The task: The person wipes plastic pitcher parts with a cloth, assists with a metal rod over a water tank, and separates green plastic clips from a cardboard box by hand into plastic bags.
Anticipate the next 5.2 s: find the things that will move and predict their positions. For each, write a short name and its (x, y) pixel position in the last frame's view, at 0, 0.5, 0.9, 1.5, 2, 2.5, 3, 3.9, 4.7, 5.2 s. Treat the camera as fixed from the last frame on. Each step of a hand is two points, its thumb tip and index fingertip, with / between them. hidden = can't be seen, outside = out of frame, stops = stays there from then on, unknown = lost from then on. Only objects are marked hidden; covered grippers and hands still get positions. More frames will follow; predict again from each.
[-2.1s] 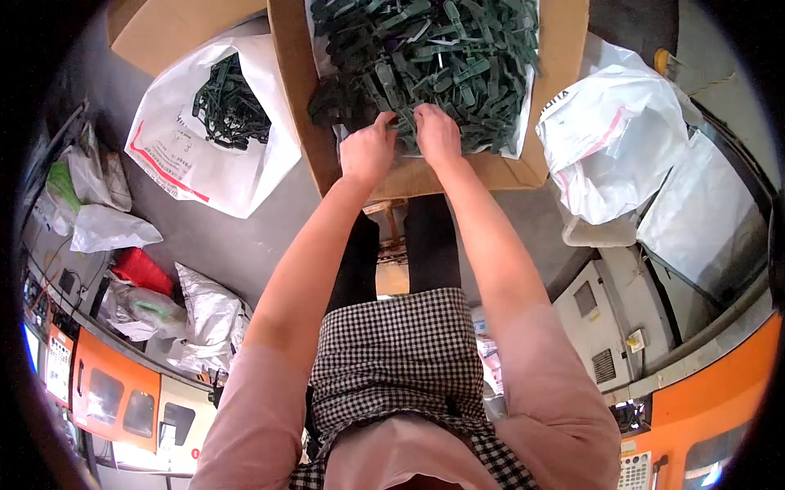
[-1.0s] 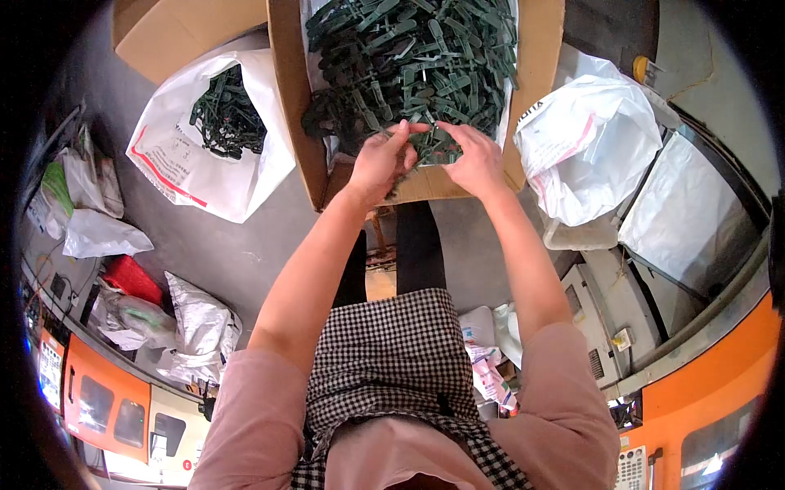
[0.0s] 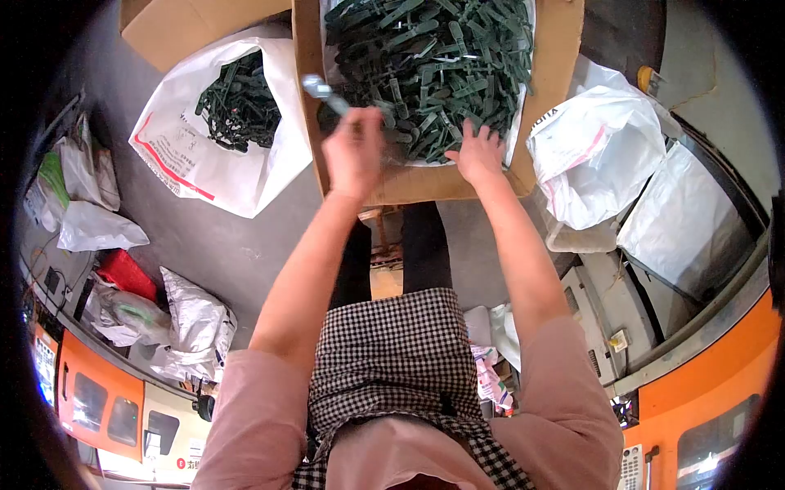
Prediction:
green plastic clip sprue: (350, 116) (357, 158) hidden hidden hidden hidden hidden hidden hidden hidden
green plastic clip sprue: (395, 110) (395, 110) (394, 123) (405, 154) (427, 157) hidden hidden hidden hidden hidden
green plastic clip sprue: hidden hidden hidden hidden hidden (354, 127) (382, 148) hidden hidden hidden
green plastic clip sprue: hidden hidden hidden hidden hidden hidden hidden (338, 108) (408, 134) (423, 155)
left hand: (373, 116)/(375, 120) (355, 144)/(361, 159) (236, 137)/(219, 121) (414, 155)/(408, 155) (424, 143)/(430, 161) (367, 135)/(360, 136) (377, 143)/(386, 146) (357, 114)/(353, 110) (419, 135)/(424, 140) (414, 127)/(424, 144)
right hand: (445, 150)/(460, 127) (372, 168)/(371, 153) (382, 131)/(396, 133) (406, 186)/(433, 142) (434, 175)/(430, 143) (460, 158)/(472, 138) (412, 174)/(420, 110) (448, 144)/(452, 126) (430, 165)/(445, 130) (431, 179)/(434, 144)

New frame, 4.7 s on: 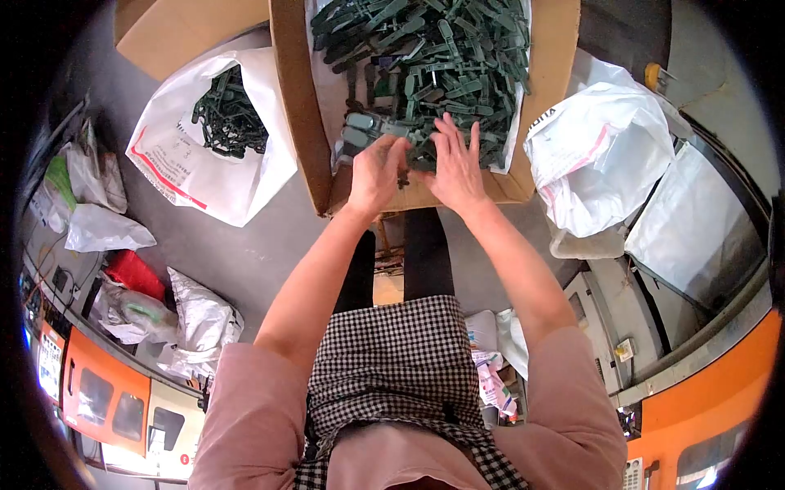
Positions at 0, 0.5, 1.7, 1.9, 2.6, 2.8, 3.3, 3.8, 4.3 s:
green plastic clip sprue: (390, 141) (406, 162) (400, 161) (400, 159) hidden hidden hidden hidden hidden
green plastic clip sprue: hidden hidden hidden hidden (439, 131) (431, 145) (415, 171) hidden hidden
left hand: (400, 142)/(407, 146) (392, 134)/(404, 151) (385, 120)/(406, 138) (385, 117)/(408, 133) (411, 177)/(412, 153) (432, 156)/(432, 126) (411, 135)/(423, 162) (364, 134)/(360, 126) (396, 142)/(403, 132)
right hand: (417, 171)/(432, 134) (417, 187)/(420, 150) (379, 200)/(392, 135) (388, 192)/(397, 138) (451, 134)/(453, 129) (440, 153)/(439, 137) (427, 184)/(417, 119) (452, 152)/(463, 123) (417, 158)/(433, 120)

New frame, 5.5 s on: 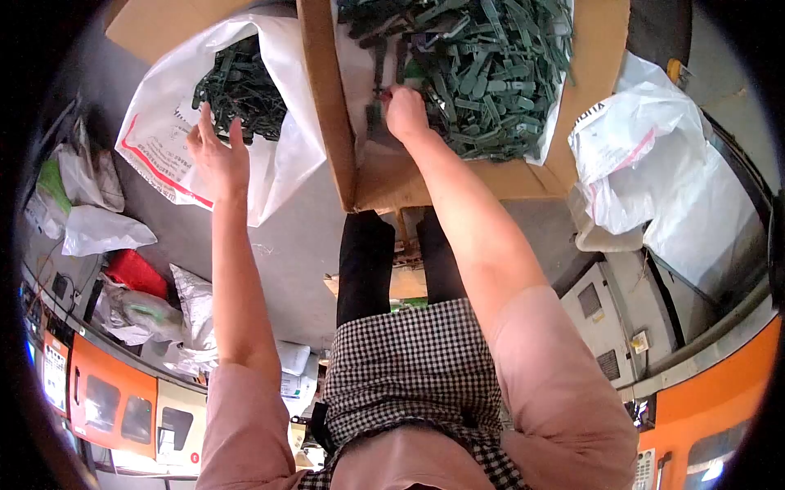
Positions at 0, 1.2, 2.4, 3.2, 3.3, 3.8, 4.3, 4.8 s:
green plastic clip sprue: hidden hidden hidden (465, 151) (485, 158) (476, 141) hidden hidden
left hand: (238, 119)/(219, 107) (445, 119)/(447, 114) (451, 111)/(434, 70) (489, 133)/(471, 131) (503, 142)/(489, 153) (470, 122)/(460, 126) (442, 111)/(447, 97) (507, 125)/(488, 126)
right hand: (384, 101)/(387, 87) (464, 139)/(489, 108) (477, 134)/(466, 110) (491, 175)/(510, 137) (473, 191)/(526, 119) (483, 156)/(506, 113) (505, 129)/(500, 116) (490, 169)/(536, 111)

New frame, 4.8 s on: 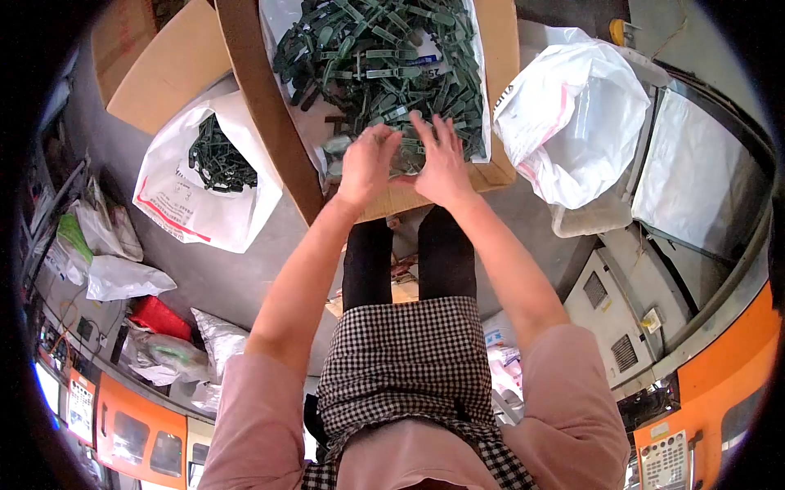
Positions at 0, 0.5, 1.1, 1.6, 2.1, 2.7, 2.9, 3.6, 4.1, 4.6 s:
green plastic clip sprue: hidden hidden hidden hidden hidden hidden (377, 110) (384, 150) (367, 156) hidden
left hand: (395, 134)/(386, 139) (377, 137)/(366, 138) (374, 127)/(364, 132) (403, 135)/(390, 148) (367, 146)/(358, 148) (228, 175)/(204, 172) (336, 168)/(330, 143) (383, 142)/(383, 154) (338, 136)/(352, 148) (306, 154)/(305, 158)
right hand: (400, 173)/(420, 114) (413, 161)/(420, 126) (410, 144)/(399, 133) (404, 166)/(421, 111) (429, 159)/(433, 135) (357, 86)/(354, 75) (398, 118)/(403, 122) (398, 185)/(392, 118) (374, 172)/(370, 159) (341, 117)/(343, 90)

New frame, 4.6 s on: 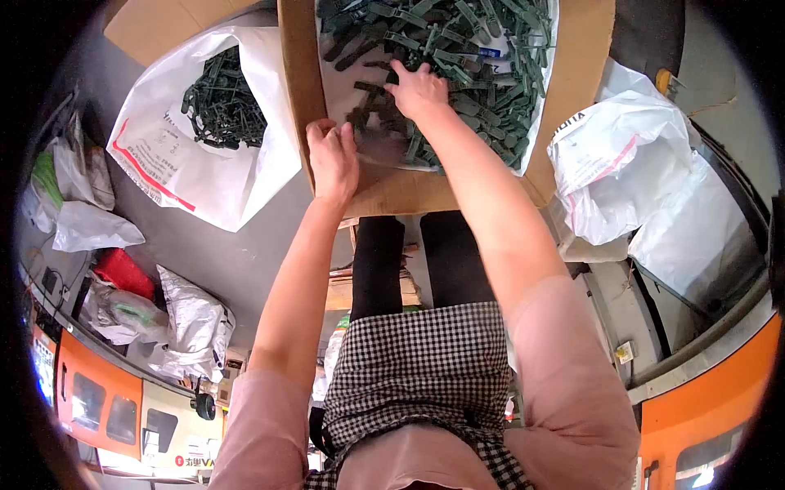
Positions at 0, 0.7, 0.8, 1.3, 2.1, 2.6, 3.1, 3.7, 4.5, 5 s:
green plastic clip sprue: (415, 67) (467, 120) (455, 126) (445, 128) hidden hidden hidden hidden hidden hidden
green plastic clip sprue: hidden hidden hidden hidden (486, 136) (463, 145) (454, 125) (466, 170) hidden hidden
left hand: (342, 125)/(338, 128) (449, 111)/(429, 90) (456, 123)/(445, 113) (436, 99)/(445, 114) (420, 118)/(412, 111) (462, 164)/(436, 120) (465, 138)/(461, 130) (464, 132)/(465, 151) (415, 101)/(400, 110) (493, 113)/(467, 100)
right hand: (388, 88)/(398, 58) (469, 153)/(498, 145) (461, 162)/(486, 139) (454, 155)/(466, 115) (504, 144)/(487, 136) (511, 174)/(491, 173) (524, 157)/(523, 142) (473, 171)/(478, 122) (465, 107)/(498, 86) (498, 149)/(504, 110)

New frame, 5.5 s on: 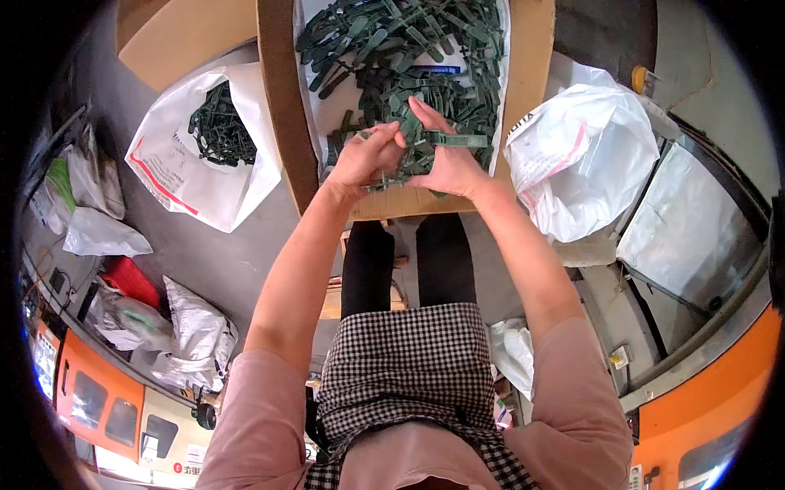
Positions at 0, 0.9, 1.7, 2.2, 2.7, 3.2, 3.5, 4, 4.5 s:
green plastic clip sprue: (402, 153) (256, 139) hidden hidden hidden hidden hidden hidden hidden
handful of green plastic clips: hidden hidden (422, 143) (432, 125) (423, 142) (618, 209) (594, 158) (598, 152) hidden
left hand: (392, 122)/(396, 145) (282, 137)/(280, 127) (381, 120)/(357, 133) (410, 113)/(416, 123) (397, 128)/(404, 123) (613, 202)/(598, 171) (610, 160)/(584, 125) (556, 191)/(565, 181) (387, 72)/(351, 71)
right hand: (408, 180)/(413, 100) (386, 166)/(417, 134) (455, 125)/(486, 121) (437, 124)/(466, 114) (413, 141)/(435, 116) (615, 216)/(630, 197) (607, 155)/(603, 154) (588, 184)/(592, 176) (453, 75)/(485, 80)

